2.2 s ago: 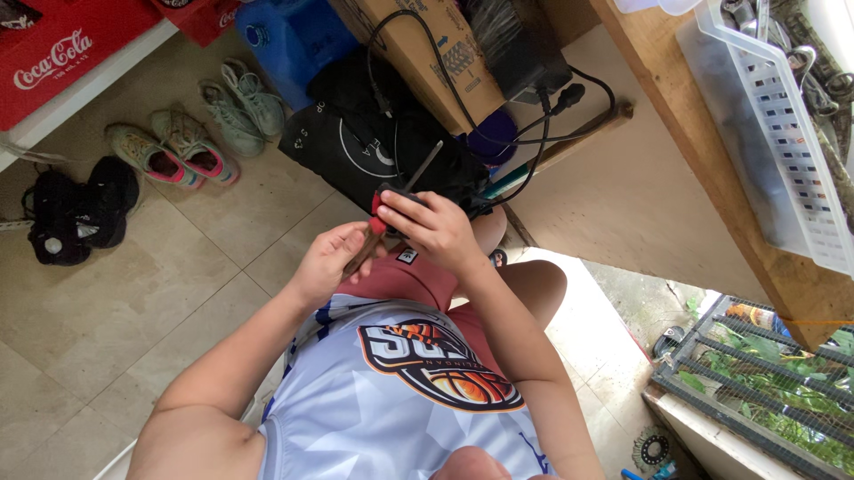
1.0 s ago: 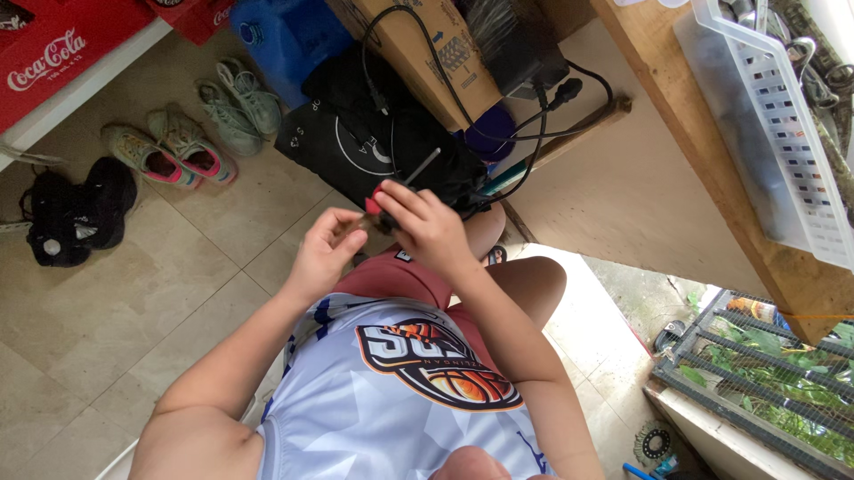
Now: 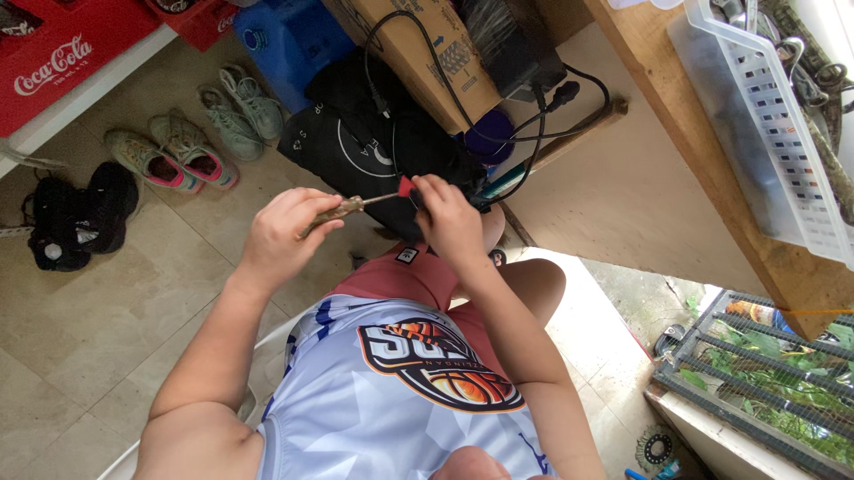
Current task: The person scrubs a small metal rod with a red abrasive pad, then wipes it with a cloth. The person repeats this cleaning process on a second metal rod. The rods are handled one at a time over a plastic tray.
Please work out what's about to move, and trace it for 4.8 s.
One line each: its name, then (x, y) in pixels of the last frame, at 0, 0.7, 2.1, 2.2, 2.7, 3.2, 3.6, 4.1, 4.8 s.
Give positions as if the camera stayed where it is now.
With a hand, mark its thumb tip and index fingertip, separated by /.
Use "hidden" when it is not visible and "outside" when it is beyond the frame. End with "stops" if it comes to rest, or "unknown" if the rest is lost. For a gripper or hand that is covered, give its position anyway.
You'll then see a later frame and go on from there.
screwdriver with translucent brown handle: (363, 203) (347, 200) (380, 214) (378, 220) (378, 216) (380, 215) (378, 216) (380, 213) (361, 212)
red and black abrasive pad bundle: (414, 199) (415, 209) (388, 202) (392, 200) (387, 209) (389, 206) (385, 213) (387, 204) (363, 209)
left hand: (340, 224)/(335, 201) (327, 215)/(305, 173) (367, 226)/(376, 220) (367, 222)/(376, 219) (364, 218)/(373, 218) (376, 229)/(385, 212) (376, 232)/(379, 210) (372, 231)/(374, 213) (370, 234)/(363, 202)
right hand: (420, 216)/(413, 178) (416, 216)/(410, 193) (410, 225)/(391, 195) (414, 222)/(396, 190) (412, 231)/(389, 202) (414, 229)/(391, 200) (410, 236)/(387, 205) (409, 233)/(387, 201) (394, 234)/(366, 205)

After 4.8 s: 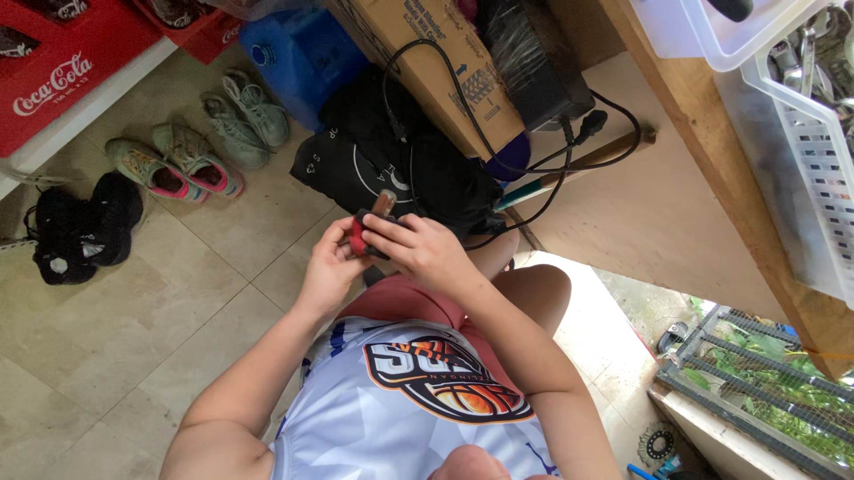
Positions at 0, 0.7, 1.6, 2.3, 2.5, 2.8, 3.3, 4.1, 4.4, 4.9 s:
screwdriver with translucent brown handle: (364, 233) (370, 242) (370, 233) (379, 233) (380, 236) (379, 229) (382, 232) stops
red and black abrasive pad bundle: (367, 235) (426, 203) (372, 234) (377, 237) (373, 254) (380, 240) (393, 225) (397, 231) stops
left hand: (373, 256)/(366, 223) (371, 246)/(383, 226) (370, 238)/(385, 228) (376, 243)/(391, 226) (373, 246)/(389, 219) (365, 230)/(383, 226) (378, 241)/(391, 225) (383, 239)/(395, 227) (384, 243)/(393, 222) (383, 241)/(391, 218)
right hand: (398, 259)/(370, 231) (420, 213)/(417, 185) (400, 252)/(375, 227) (399, 261)/(377, 237) (397, 266)/(370, 251) (407, 251)/(382, 230) (415, 245)/(395, 214) (417, 256)/(397, 222) (416, 247)/(400, 216) (418, 247)/(401, 217)

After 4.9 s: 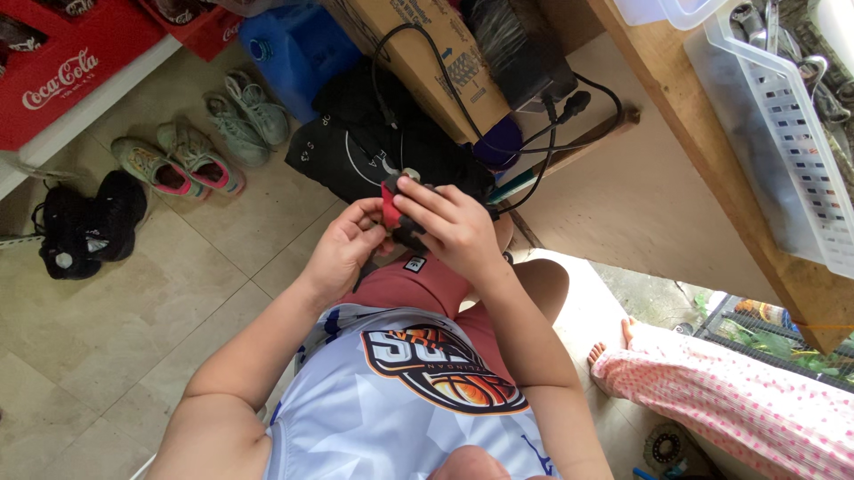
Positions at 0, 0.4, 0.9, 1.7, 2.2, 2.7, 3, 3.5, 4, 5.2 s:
screwdriver with translucent brown handle: (383, 224) (380, 223) (366, 212) (366, 225) (365, 216) (367, 216) (373, 218) (373, 229) (359, 238) (341, 232)
red and black abrasive pad bundle: (396, 211) (378, 225) (375, 238) (390, 218) (387, 227) (384, 227) (378, 233) (377, 222) (362, 234) (361, 195)
left hand: (381, 228)/(389, 205) (370, 222)/(381, 202) (352, 204)/(367, 191) (354, 210)/(369, 196) (353, 209)/(367, 186) (358, 216)/(368, 189) (366, 229)/(373, 194) (362, 230)/(369, 207) (352, 244)/(364, 223) (334, 230)/(348, 217)
right hand: (415, 233)/(397, 201) (404, 249)/(378, 220) (400, 245)/(375, 229) (414, 232)/(390, 211) (408, 240)/(385, 223) (407, 242)/(383, 223) (402, 244)/(377, 224) (407, 245)/(378, 217) (396, 246)/(364, 225) (377, 225)/(348, 185)

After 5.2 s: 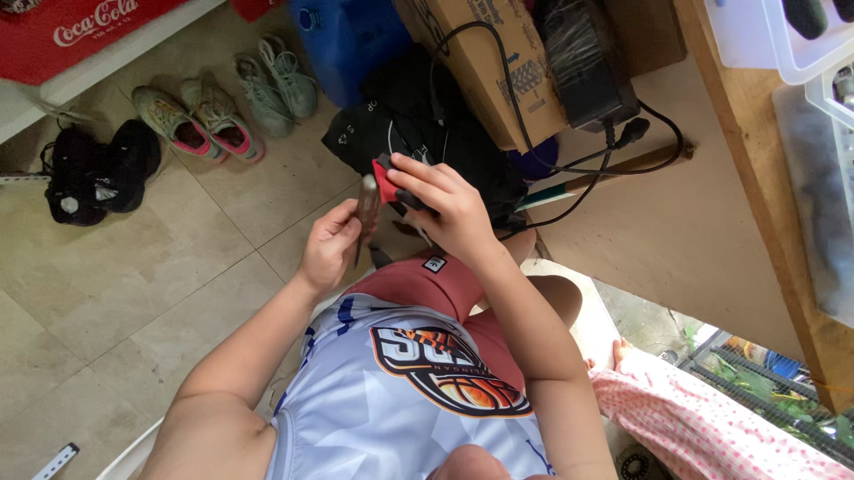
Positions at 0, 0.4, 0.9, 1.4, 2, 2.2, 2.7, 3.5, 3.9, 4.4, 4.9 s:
screwdriver with translucent brown handle: (364, 221) (363, 220) (371, 219) (377, 216) (375, 212) (372, 205) (367, 195) (383, 209) (374, 217) stops
red and black abrasive pad bundle: (398, 188) (403, 191) (412, 218) (418, 211) (418, 208) (407, 217) (375, 228) (393, 192) (372, 223) (371, 232) (375, 231)
left hand: (358, 219)/(373, 207) (358, 215)/(374, 207) (368, 223)/(379, 204) (377, 227)/(378, 204) (371, 211)/(371, 200) (362, 201)/(372, 190) (354, 193)/(362, 185) (369, 203)/(387, 206) (363, 217)/(375, 211) (364, 210)/(381, 208) (362, 206)/(382, 211)
right hand: (407, 219)/(388, 176) (410, 216)/(394, 174) (402, 216)/(395, 180) (408, 203)/(402, 183) (408, 204)/(403, 185) (397, 214)/(397, 181) (385, 239)/(377, 199) (414, 216)/(390, 181) (399, 232)/(373, 209) (398, 245)/(373, 223) (399, 239)/(377, 222)

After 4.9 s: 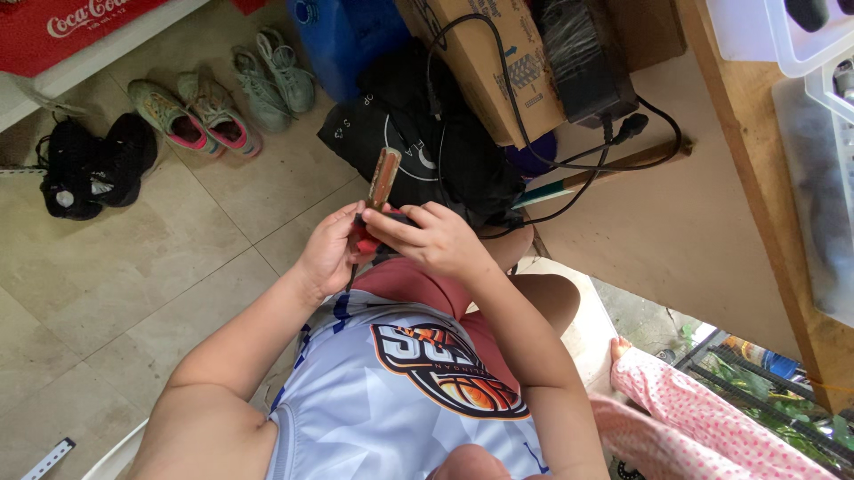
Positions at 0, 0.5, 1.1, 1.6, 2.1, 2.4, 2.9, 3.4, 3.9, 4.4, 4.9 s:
red and black abrasive pad bundle: (372, 232) (375, 222) (375, 216) (380, 214) (381, 211) (398, 198) (392, 194) (392, 197) (387, 203) (379, 213) (384, 206)
left hand: (359, 206)/(379, 211) (364, 213)/(375, 203) (365, 213)/(373, 192) (364, 207)/(379, 196) (376, 216)/(384, 197) (367, 209)/(383, 197) (372, 213)/(381, 194) (371, 212)/(376, 193) (370, 212)/(381, 193) (374, 215)/(382, 198) (377, 219)/(384, 195)
right hand: (397, 240)/(374, 223) (408, 230)/(378, 209) (408, 237)/(376, 204) (414, 233)/(384, 195) (415, 232)/(385, 193) (422, 215)/(398, 177) (419, 221)/(392, 182) (418, 225)/(390, 186) (418, 226)/(388, 188) (412, 232)/(383, 194) (415, 229)/(389, 189)

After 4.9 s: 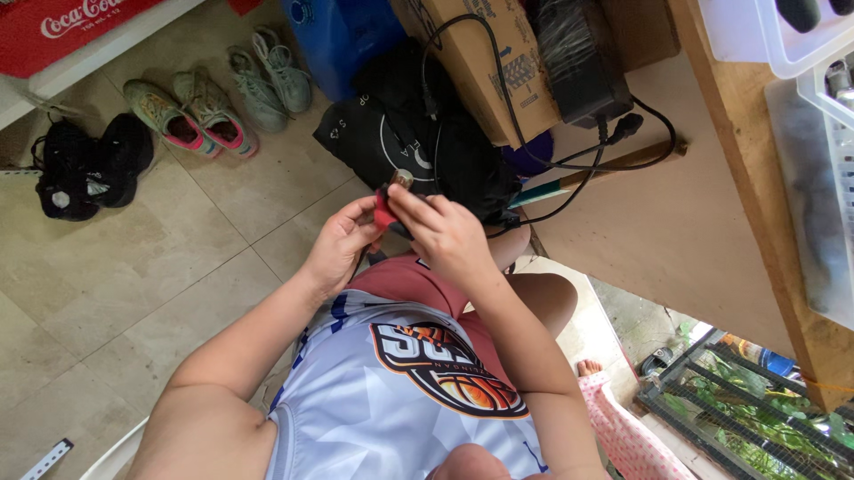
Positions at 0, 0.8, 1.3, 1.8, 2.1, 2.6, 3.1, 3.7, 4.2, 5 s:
screwdriver with translucent brown handle: (380, 219) (380, 220) (382, 219) (383, 219) (378, 221) (360, 221) (354, 211) (376, 201) (375, 202) (358, 188)
red and black abrasive pad bundle: (388, 212) (388, 217) (398, 207) (378, 224) (374, 237) (385, 238) (383, 225) (410, 232) (393, 219) (434, 197)
left hand: (380, 225)/(388, 202) (372, 214)/(383, 201) (379, 221)/(386, 203) (363, 224)/(385, 194) (357, 208)/(384, 193) (345, 196)/(366, 189) (328, 183)/(357, 181) (368, 210)/(356, 190) (368, 214)/(353, 196) (341, 196)/(328, 182)
right hand: (418, 236)/(394, 195) (419, 239)/(392, 199) (425, 233)/(400, 194) (408, 248)/(381, 210) (397, 246)/(373, 225) (402, 250)/(378, 229) (405, 243)/(382, 216) (400, 225)/(398, 195) (392, 234)/(390, 191) (421, 201)/(440, 166)

